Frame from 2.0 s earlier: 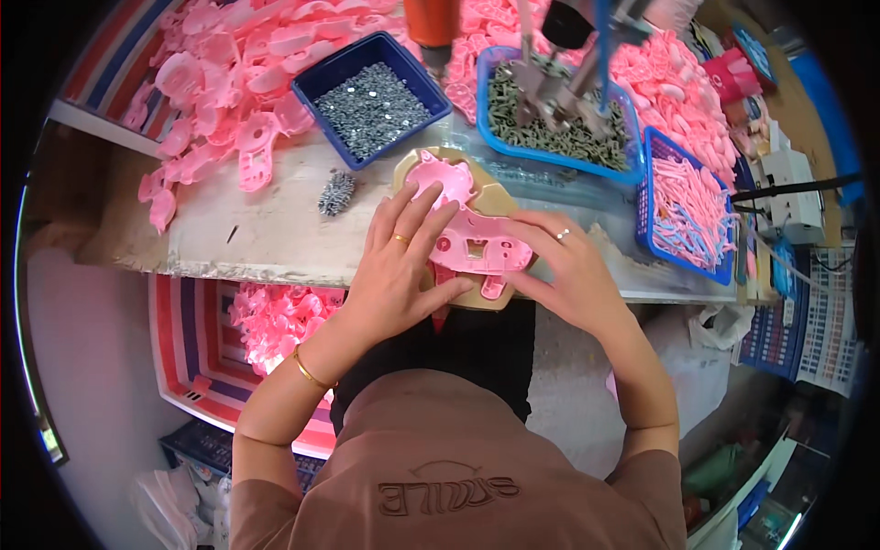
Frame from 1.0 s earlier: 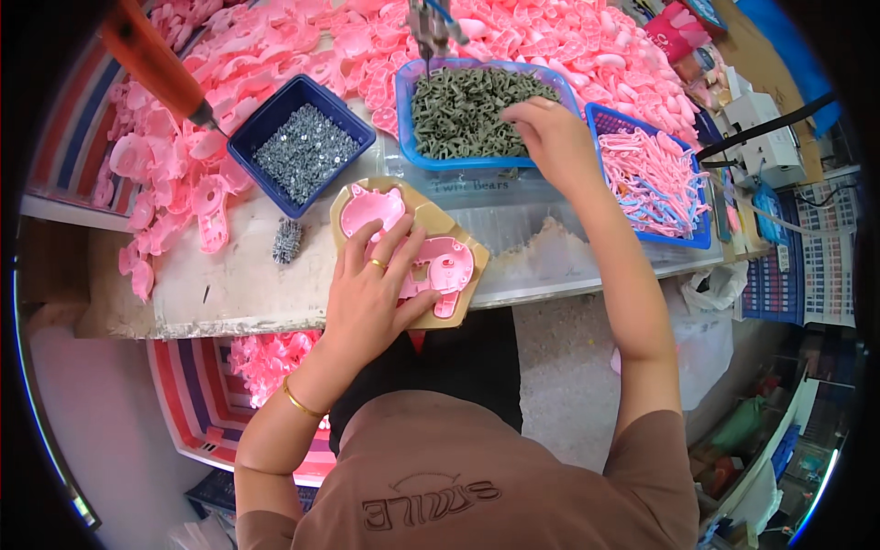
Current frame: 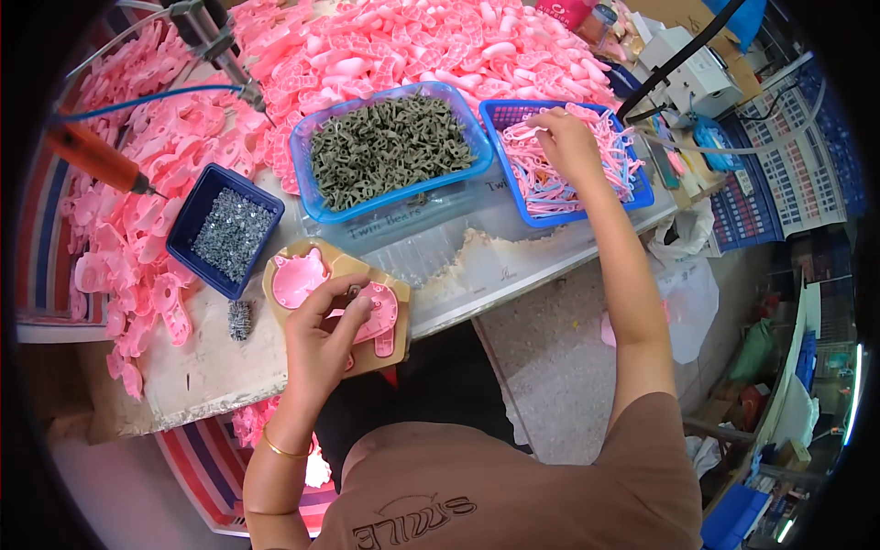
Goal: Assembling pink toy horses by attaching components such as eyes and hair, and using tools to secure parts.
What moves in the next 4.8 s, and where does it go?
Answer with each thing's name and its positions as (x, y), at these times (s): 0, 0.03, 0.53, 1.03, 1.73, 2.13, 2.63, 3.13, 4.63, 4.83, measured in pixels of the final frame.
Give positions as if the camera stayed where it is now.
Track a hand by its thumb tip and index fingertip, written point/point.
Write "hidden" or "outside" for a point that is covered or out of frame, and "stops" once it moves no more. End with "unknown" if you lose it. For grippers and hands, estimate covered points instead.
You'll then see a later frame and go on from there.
small gray-green plastic connector: (355, 290) (355, 289) (349, 307) (358, 304) (355, 320) (337, 312) (329, 318) (334, 321) hidden hidden
thin pink plastic link rod: (531, 132) (526, 132) (494, 138) (370, 294) (370, 314) (351, 315) (339, 320) (344, 321) (355, 311) (358, 310)
left hand: (363, 303)/(362, 284) (363, 301)/(363, 282) (334, 288)/(345, 283) (344, 289)/(351, 290) (339, 300)/(349, 303) (292, 302)/(296, 291) (323, 341)/(318, 324) (320, 346)/(320, 323) (346, 351)/(331, 337) (345, 350)/(331, 335)
right hand: (526, 137)/(520, 128) (528, 137)/(522, 128) (499, 147)/(495, 143) (381, 291)/(375, 282) (381, 323)/(363, 306) (360, 319)/(344, 303) (348, 325)/(348, 315) (352, 322)/(348, 311) (377, 312)/(380, 302) (378, 311)/(386, 303)

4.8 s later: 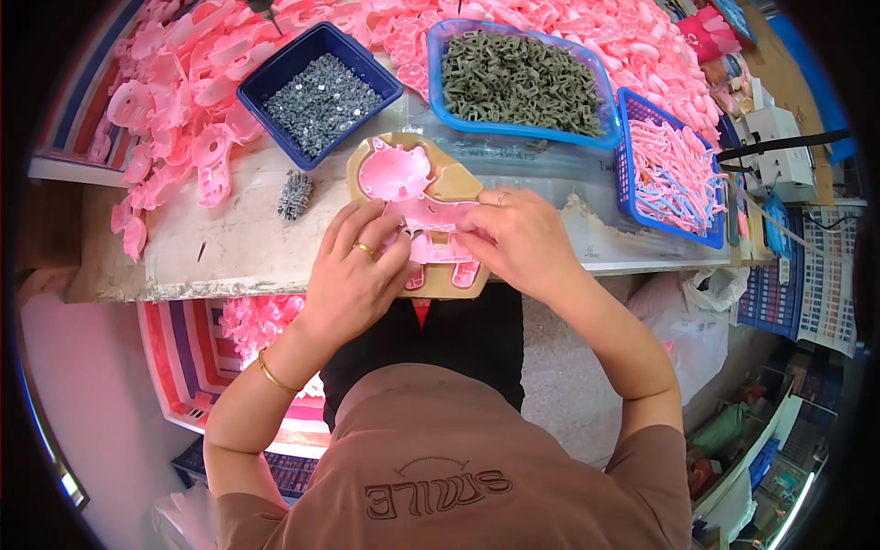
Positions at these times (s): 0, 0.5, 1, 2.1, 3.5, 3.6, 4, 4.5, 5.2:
orange electric screwdriver: (261, 5) (261, 5) outside (518, 15) (550, 97) (545, 91) (260, 38) stops
black pneumatic screwdriver with blue hose: (477, 7) (477, 7) (477, 7) (477, 7) (477, 7) (477, 7) (477, 7) (539, 2) (531, 69)
left hand: (407, 266)/(402, 244) (407, 264)/(402, 237) (355, 126)/(347, 113) (419, 216)/(409, 202) (450, 258)/(452, 231) (451, 257)/(451, 231) (424, 270)/(432, 234) (430, 274)/(437, 235) (433, 274)/(438, 232)
right hand: (463, 237)/(474, 232) (426, 221)/(431, 195) (210, 40)/outside (332, 96)/(338, 62) (471, 153)/(475, 145) (462, 145)/(465, 117) unknown

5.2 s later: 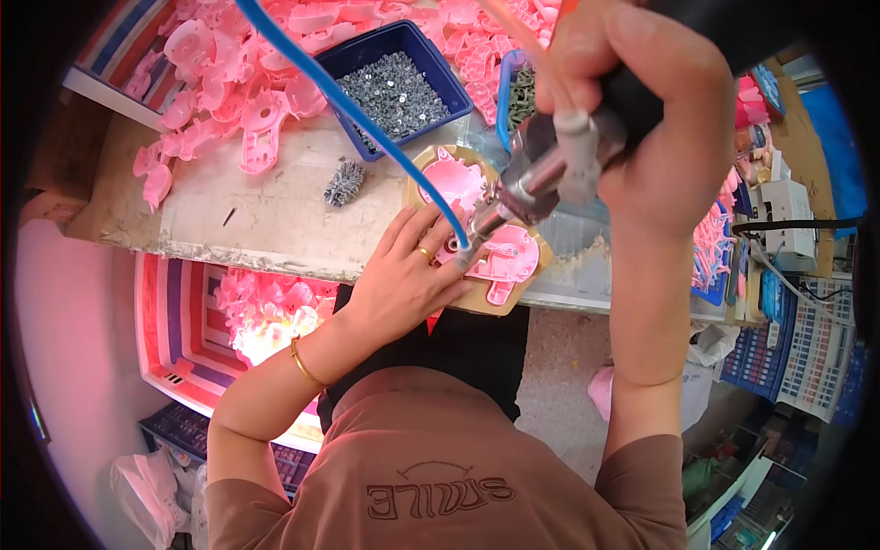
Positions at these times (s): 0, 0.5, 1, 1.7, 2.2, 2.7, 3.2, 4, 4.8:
pink horse body shell: (478, 234) (478, 233) (296, 326) hidden hidden hidden hidden hidden hidden
pink horse body shell: hidden hidden hidden hidden hidden hidden hidden (218, 85) (404, 242)
black pneumatic screwdriver with blue hose: (605, 124) (591, 102) outside stops
pink horse leg piece: hidden hidden hidden (564, 223) (468, 266) (475, 272) (505, 262) hidden hidden
pink horse leg piece: hidden hidden hidden hidden hidden (601, 60) (520, 180) (450, 265) (448, 274)
left hand: (461, 286)/(475, 248) (452, 282)/(458, 255) (276, 372)/(265, 336) (508, 264)/(549, 218) (453, 281)/(472, 258) (447, 307)/(479, 282) (482, 304)/(506, 271) (262, 100)/(246, 79) (353, 298)/(376, 269)
right hand: (615, 0)/outside (620, 31)/outside (653, 87)/(655, 87) (548, 248)/(566, 241) (580, 42)/(584, 38) (583, 52)/(586, 45) (547, 208)/(544, 190) (450, 298)/(459, 276) (469, 287)/(459, 213)

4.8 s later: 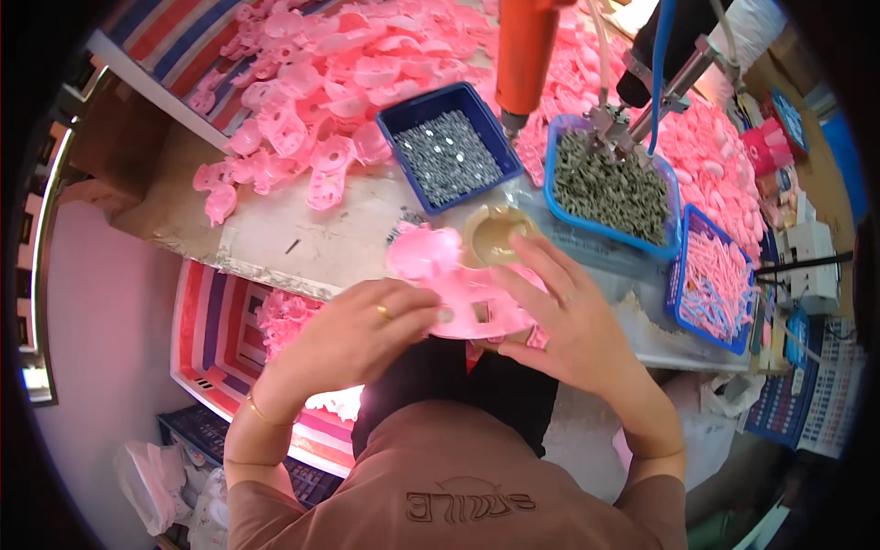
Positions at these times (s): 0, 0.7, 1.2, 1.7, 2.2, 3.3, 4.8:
pink horse body shell: (461, 289) (524, 285) (527, 283) (521, 277) stops
small gray-green plastic connector: hidden hidden hidden (617, 191) (567, 273) (536, 296) (507, 285)
thin pink plastic link rod: hidden hidden hidden hidden hidden (604, 267) (525, 295)
left hand: (409, 333)/(434, 310) (505, 340)/(522, 269) (527, 327)/(544, 273) (518, 325)/(540, 273) (556, 299)/(586, 264) (538, 275)/(542, 273) (472, 239)/(482, 222)
right hand: (514, 332)/(512, 268) (544, 339)/(557, 278) (545, 330)/(555, 289) (619, 189)/(625, 187) (572, 277)/(571, 277) (615, 277)/(606, 258) (522, 299)/(525, 285)

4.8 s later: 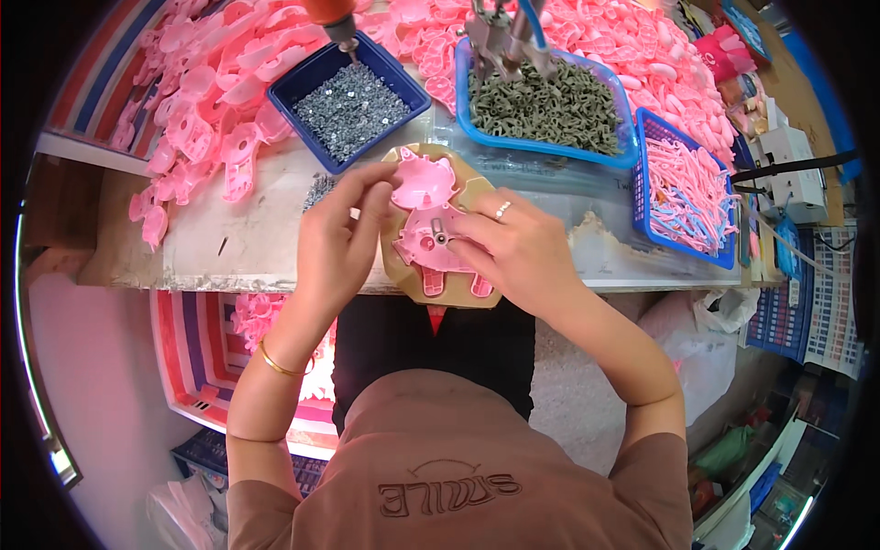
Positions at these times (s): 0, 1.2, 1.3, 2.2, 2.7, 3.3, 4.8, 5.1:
pink horse body shell: (437, 225) (437, 225) (437, 225) (437, 225) (437, 225) (457, 232) (460, 225) (462, 226)
orange electric screwdriver: (331, 14) (331, 14) (331, 14) (344, 21) outside (520, 27) (608, 108) (602, 111)
left hand: (384, 191)/(395, 170) (427, 276)/(433, 249) (427, 276)/(433, 249) (368, 148)/(361, 131) (386, 143)/(384, 139) (443, 225)/(427, 210) (469, 275)/(474, 249) (470, 273)/(473, 250)
right hand: (457, 244)/(457, 228) (481, 246)/(490, 240) (482, 246)/(491, 240) (193, 44)/outside (374, 41)/(385, 2) (376, 117)/(360, 63) (502, 161)/(507, 142) (498, 159)/(505, 151)

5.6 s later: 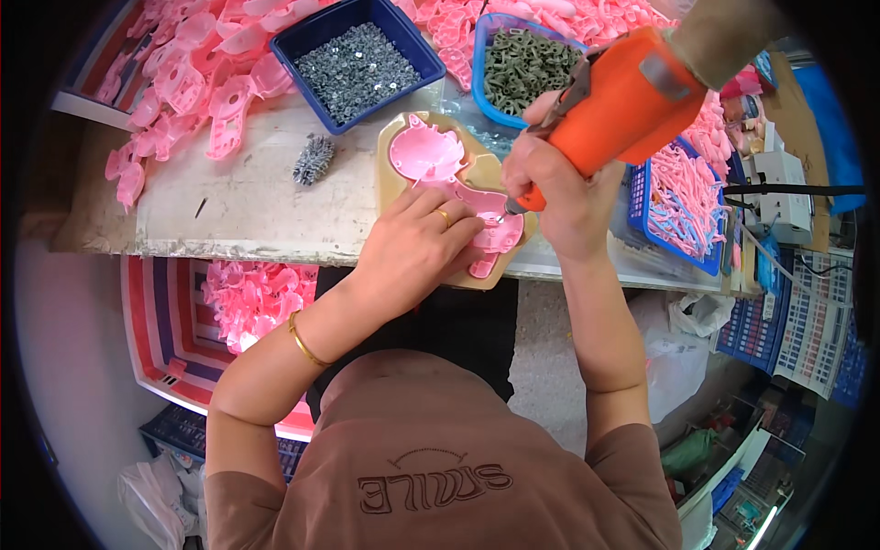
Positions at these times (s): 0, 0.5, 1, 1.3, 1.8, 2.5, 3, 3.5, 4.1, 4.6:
pink horse body shell: (459, 201) (461, 203) (462, 187) (468, 193) (461, 198) (456, 202) (340, 270) hidden hidden hidden
orange electric screwdriver: (622, 107) (617, 111) outside outside stops
black pneumatic screwdriver with blue hose: outside outside outside outside (634, 3) (584, 51) outside stops
pink horse leg piece: (481, 265) (481, 265) (481, 265) (481, 265) (481, 265) (481, 265) (396, 348) hidden hidden hidden
pink horse leg piece: hidden hidden hidden hidden hidden hidden hidden (654, 64) (537, 205) (460, 248)
left hand: (467, 252)/(474, 229) (467, 252)/(473, 228) (494, 268)/(485, 223) (486, 276)/(486, 230) (445, 251)/(428, 178) (442, 248)/(430, 186) (326, 336)/(303, 316) (365, 315)/(372, 264) (521, 258)/(546, 228) (451, 290)/(469, 263)
right hand: (526, 140)/(532, 110) (523, 146)/(534, 128) outside unknown

